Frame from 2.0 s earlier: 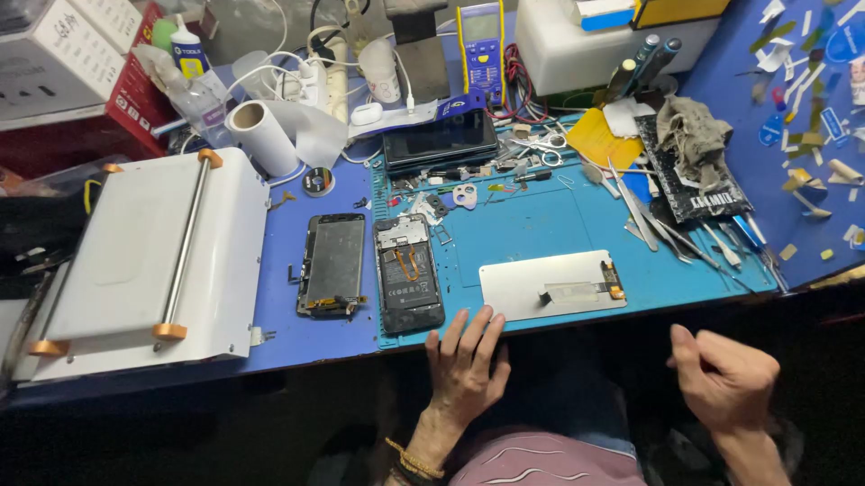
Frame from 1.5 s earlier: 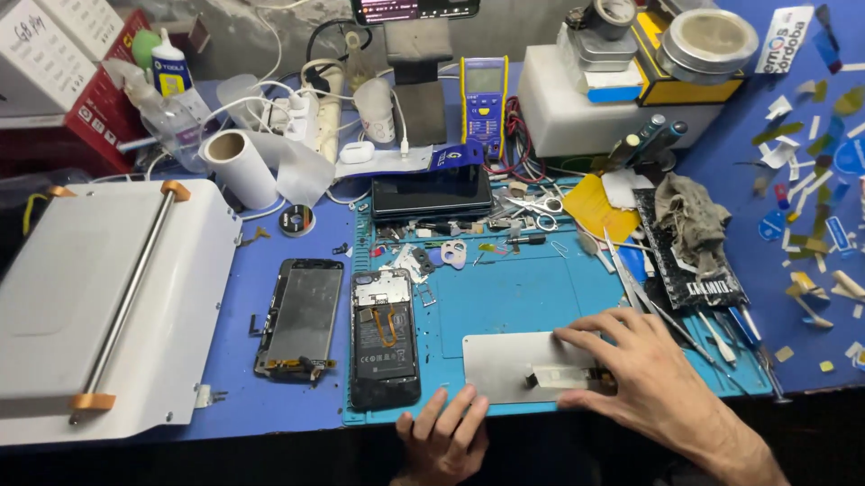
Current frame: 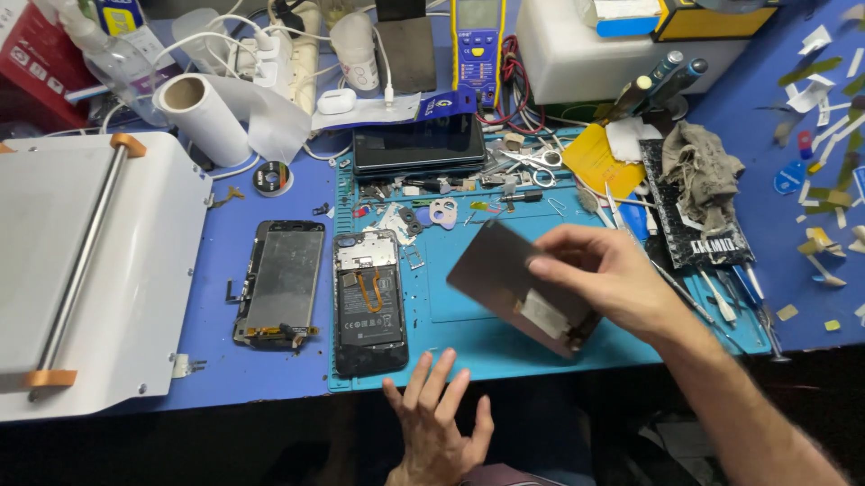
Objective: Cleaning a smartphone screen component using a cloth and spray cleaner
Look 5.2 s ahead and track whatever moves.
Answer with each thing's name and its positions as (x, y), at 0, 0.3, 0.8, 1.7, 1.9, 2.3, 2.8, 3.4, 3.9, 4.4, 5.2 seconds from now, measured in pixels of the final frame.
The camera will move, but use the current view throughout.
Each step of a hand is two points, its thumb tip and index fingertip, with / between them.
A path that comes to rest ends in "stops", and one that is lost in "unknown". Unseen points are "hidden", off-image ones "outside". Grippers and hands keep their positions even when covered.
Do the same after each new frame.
silver-backed phone screen panel: (524, 289) (554, 259) (516, 300) (464, 260) (456, 259) (457, 261) (434, 264) (446, 266) (458, 262) (467, 262) (469, 264)
metal scalpel: (616, 213) (616, 213) (616, 213) (616, 213) (616, 213) (616, 213) (616, 213) (616, 213) (612, 222) (650, 209) hidden
left hand: (483, 399)/(466, 377) (496, 364)/(439, 289) (461, 276)/(454, 270) (481, 272)/(440, 239) (471, 269)/(434, 239) (468, 264)/(437, 235) (483, 286)/(490, 263) (498, 282)/(486, 257) (502, 282)/(498, 268) (496, 276)/(485, 252) (498, 273)/(490, 259)
right hand: (533, 269)/(531, 261) (583, 274)/(608, 245) (585, 319)/(588, 314) (555, 296)/(557, 322) (548, 300)/(548, 320) (538, 306)/(544, 325) (537, 314)/(530, 326) (644, 282)/(656, 271) (615, 244)/(631, 226) (672, 229)/(671, 221) (547, 303)/(542, 302)

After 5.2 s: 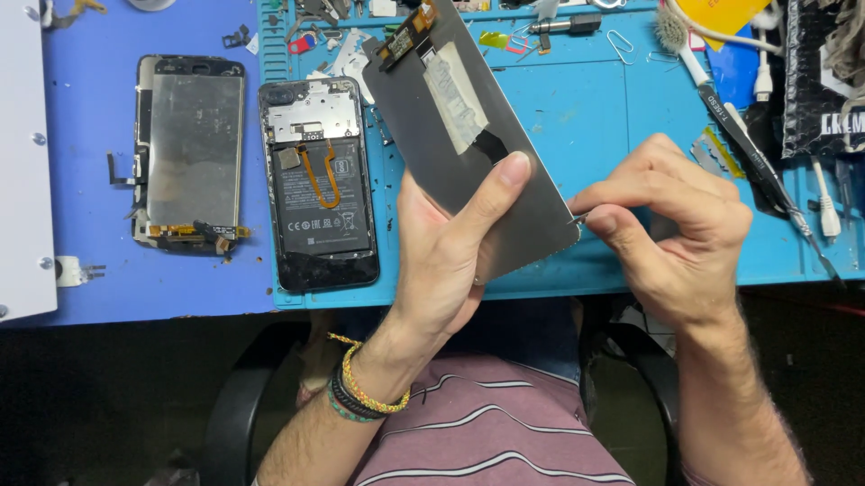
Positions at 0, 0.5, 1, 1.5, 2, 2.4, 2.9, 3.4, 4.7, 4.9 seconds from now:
silver-backed phone screen panel: (469, 142) (469, 134) (465, 133) (469, 132) (467, 134) (466, 130) (462, 126) (463, 125) (546, 203) (546, 203)
gray cleaning cloth: (838, 38) (838, 38) (838, 38) (838, 38) (838, 38) (838, 38) (838, 38) (838, 38) (838, 38) outside
metal scalpel: hidden hidden hidden hidden hidden (660, 281) (642, 279) (663, 227) (701, 174) (701, 174)
left hand: (520, 161)/(505, 134) (517, 157)/(499, 125) (509, 152)/(493, 118) (513, 155)/(495, 118) (515, 152)/(492, 114) (524, 153)/(488, 112) (524, 151)/(473, 111) (525, 154)/(477, 111) (524, 284)/(516, 258) (525, 286)/(522, 259)
right hand: (589, 211)/(576, 206) (586, 211)/(574, 208) (567, 229)/(575, 230) (583, 217)/(582, 219) (589, 212)/(585, 194) (604, 207)/(595, 203) (594, 215)/(606, 210) (642, 170)/(644, 160) (854, 3)/outside outside

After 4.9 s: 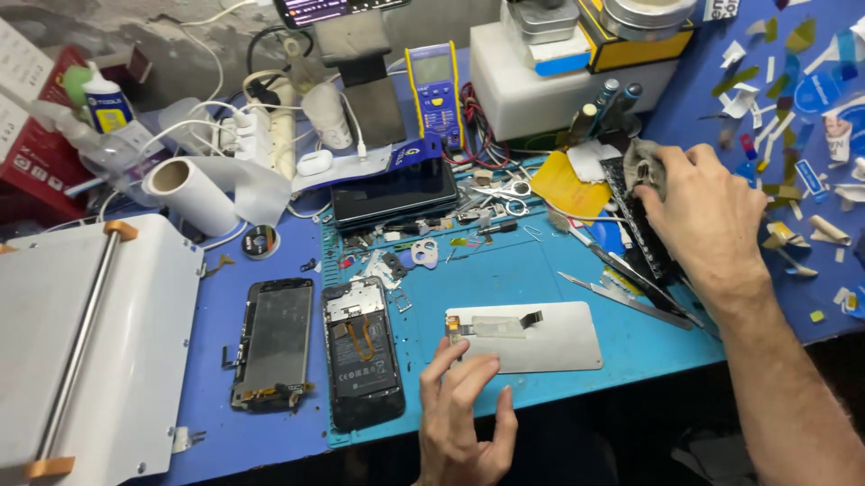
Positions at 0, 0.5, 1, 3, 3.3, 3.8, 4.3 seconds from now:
gray cleaning cloth: (655, 173) (640, 399) (463, 453) hidden outside outside outside
clear spray bottle: (111, 153) (111, 153) (111, 153) hidden outside outside outside
left hand: (505, 389)/(495, 367) (502, 416)/(472, 344) (447, 450)/(451, 388) outside outside outside outside
right hand: (650, 188)/(667, 158) (655, 404)/(662, 344) outside/(480, 398) unknown

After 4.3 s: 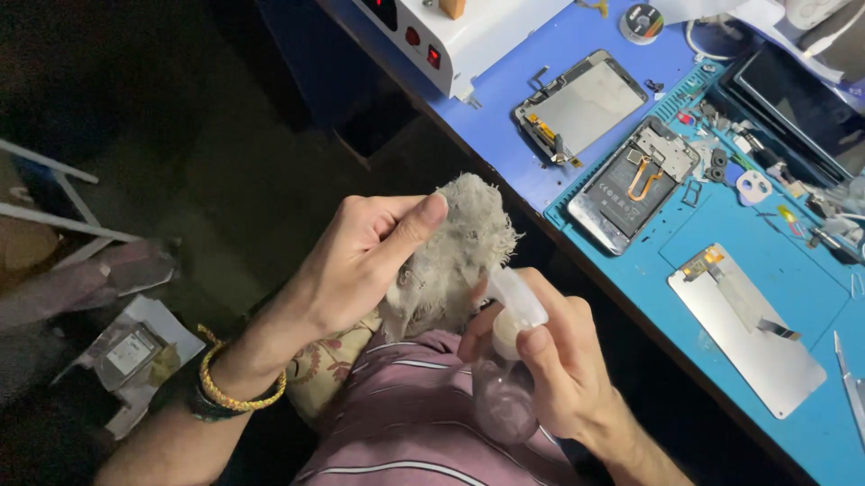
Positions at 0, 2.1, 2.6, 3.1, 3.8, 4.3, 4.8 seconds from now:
silver-backed phone screen panel: (747, 331) (747, 331) (747, 331) (747, 331) (723, 331) (781, 358) (766, 328)
gray cleaning cloth: (449, 257) (558, 284) (609, 390) (786, 483) outside outside outside
clear spray bottle: (508, 362) outside outside hidden hidden hidden hidden
left hand: (441, 203)/(384, 248) (550, 297)/(568, 301) (633, 393)/(622, 366) (666, 441)/(679, 437) (748, 422)/(802, 346) (859, 425)/outside (863, 390)/(848, 370)
right hand: (530, 330)/(470, 307) (614, 195)/(599, 164) (612, 401)/(615, 411) (830, 467)/(824, 472) (819, 452)/(856, 482) (827, 472)/outside (849, 459)/outside

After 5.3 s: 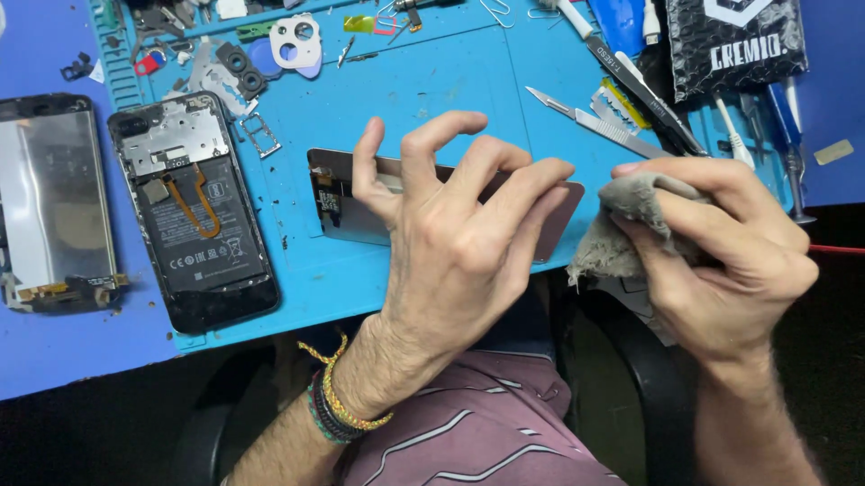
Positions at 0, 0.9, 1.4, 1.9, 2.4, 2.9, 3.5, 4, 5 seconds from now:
gray cleaning cloth: (635, 227) (619, 222) (611, 229) (611, 236) (609, 246) (619, 239) (607, 245) stops
left hand: (562, 184)/(562, 175) (559, 189)/(555, 195) (568, 189)/(557, 198) (565, 191)/(558, 201) (569, 197)/(561, 207) (570, 203)/(562, 214) (567, 201)/(564, 211) (573, 205)/(563, 207) (565, 203)/(564, 211)
right hand: (618, 196)/(626, 193) (643, 184)/(607, 203) (622, 194)/(603, 206) (640, 210)/(612, 222) (618, 227)/(610, 225) (647, 214)/(616, 224) (629, 222)/(606, 232) (634, 243)/(602, 269) (613, 239)/(583, 250)

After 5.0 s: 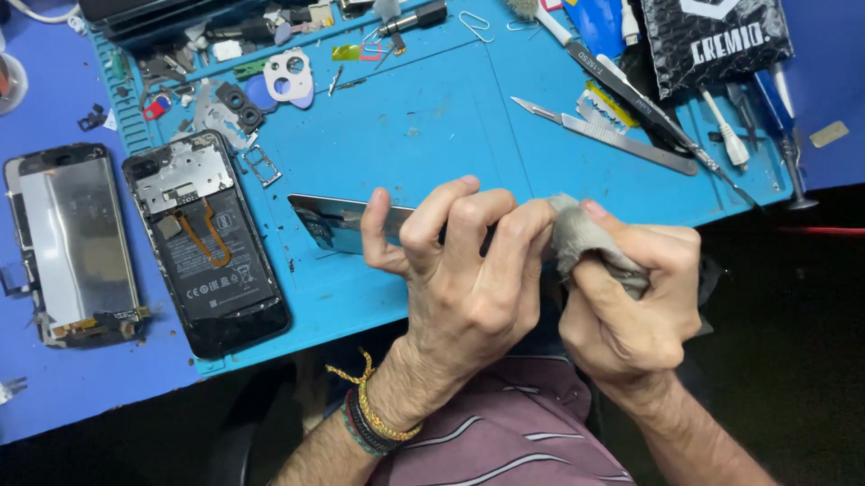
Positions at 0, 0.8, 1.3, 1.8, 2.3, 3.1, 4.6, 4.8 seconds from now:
silver-backed phone screen panel: (424, 235) (431, 235) (430, 236) (425, 275) (428, 236) (444, 353) (417, 430) (423, 432)
gray cleaning cloth: (592, 246) (601, 247) (620, 256) (598, 248) (603, 252) (545, 307) (451, 314) (423, 319)
left hand: (540, 216)/(543, 223) (544, 223)/(543, 229) (561, 214)/(565, 191) (489, 227)/(523, 187) (551, 286)/(519, 192) (401, 326)/(423, 303) (402, 383)/(418, 357) (413, 386)/(429, 356)
right hand: (595, 245)/(568, 258) (621, 247)/(585, 268) (643, 251)/(630, 254) (590, 262)/(600, 225) (538, 242)/(548, 229) (487, 294)/(497, 300) (470, 356)/(429, 322) (447, 370)/(407, 332)

